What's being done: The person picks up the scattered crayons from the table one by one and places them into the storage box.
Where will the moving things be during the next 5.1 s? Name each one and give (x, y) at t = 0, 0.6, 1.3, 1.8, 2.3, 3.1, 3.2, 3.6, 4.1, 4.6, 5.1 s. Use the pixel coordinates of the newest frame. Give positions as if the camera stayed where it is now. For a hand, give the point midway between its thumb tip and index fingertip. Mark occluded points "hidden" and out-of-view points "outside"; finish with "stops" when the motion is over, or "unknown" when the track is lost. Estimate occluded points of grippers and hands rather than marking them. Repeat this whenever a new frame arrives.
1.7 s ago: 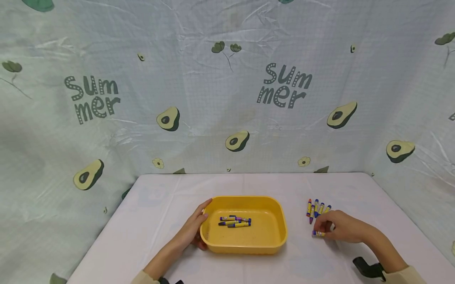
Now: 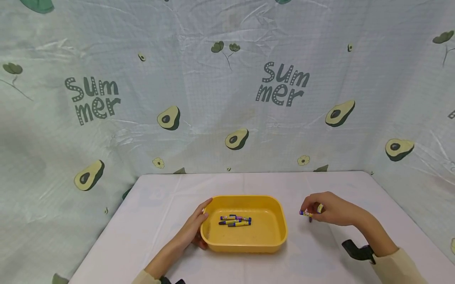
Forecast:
pink crayon with yellow wrapper: (308, 214) (283, 202) (244, 198) (231, 207) (230, 211) (231, 215) stops
right hand: (303, 215) (277, 203) (239, 200) (226, 207) (224, 211) (225, 216) (225, 216) (225, 216) (226, 214) (241, 206) (279, 199)

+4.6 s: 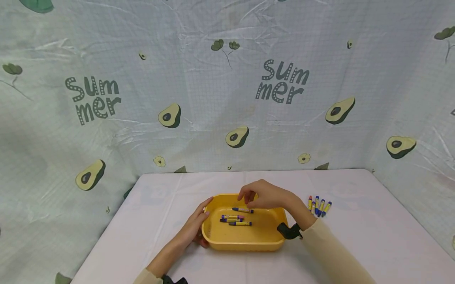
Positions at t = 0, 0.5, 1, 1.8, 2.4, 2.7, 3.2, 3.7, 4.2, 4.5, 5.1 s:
right hand: (241, 205) (279, 198) (308, 201) (318, 203) (320, 206) (323, 208) (324, 213) (322, 210) (323, 205) (321, 202) (321, 201)

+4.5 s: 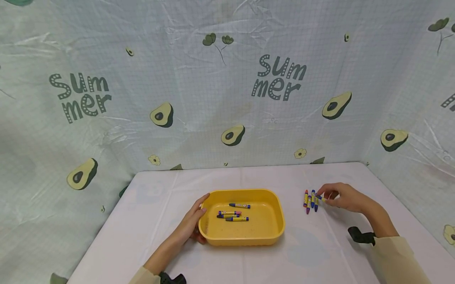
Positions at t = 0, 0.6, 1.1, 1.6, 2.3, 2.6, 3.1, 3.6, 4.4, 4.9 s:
dark green crayon with yellow wrapper: (325, 200) (323, 199) (317, 200) (304, 194) (265, 187) (245, 192) (232, 202) (230, 211) stops
right hand: (317, 199) (317, 198) (311, 199) (297, 194) (259, 188) (239, 193) (225, 203) (220, 212) stops

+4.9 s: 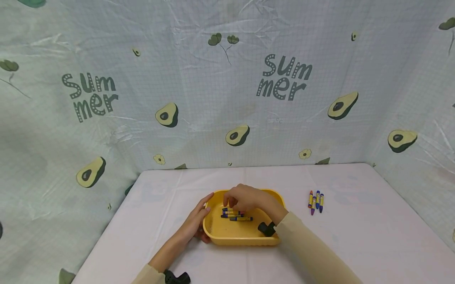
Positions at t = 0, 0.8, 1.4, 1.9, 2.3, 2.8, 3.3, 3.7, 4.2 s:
right hand: (226, 208) (241, 202) (283, 196) (305, 192) (312, 192) (313, 196) (319, 199) (318, 201) (318, 206)

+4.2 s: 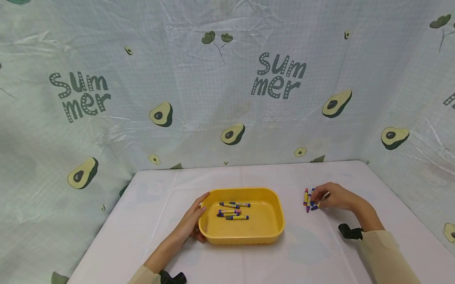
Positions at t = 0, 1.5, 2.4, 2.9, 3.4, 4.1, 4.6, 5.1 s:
dark blue crayon with yellow wrapper: (321, 201) (315, 197) (309, 194) (306, 194) (298, 197) (274, 190) (252, 187) (235, 190)
right hand: (313, 204) (310, 196) (303, 193) (300, 194) (292, 196) (267, 190) (247, 188) (229, 191)

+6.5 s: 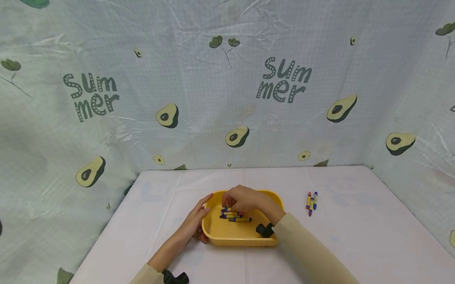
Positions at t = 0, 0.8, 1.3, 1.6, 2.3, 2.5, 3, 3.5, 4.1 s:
right hand: (224, 209) (224, 208) (224, 207) (226, 205) (254, 194) (268, 192) (298, 192) (308, 195) (314, 198)

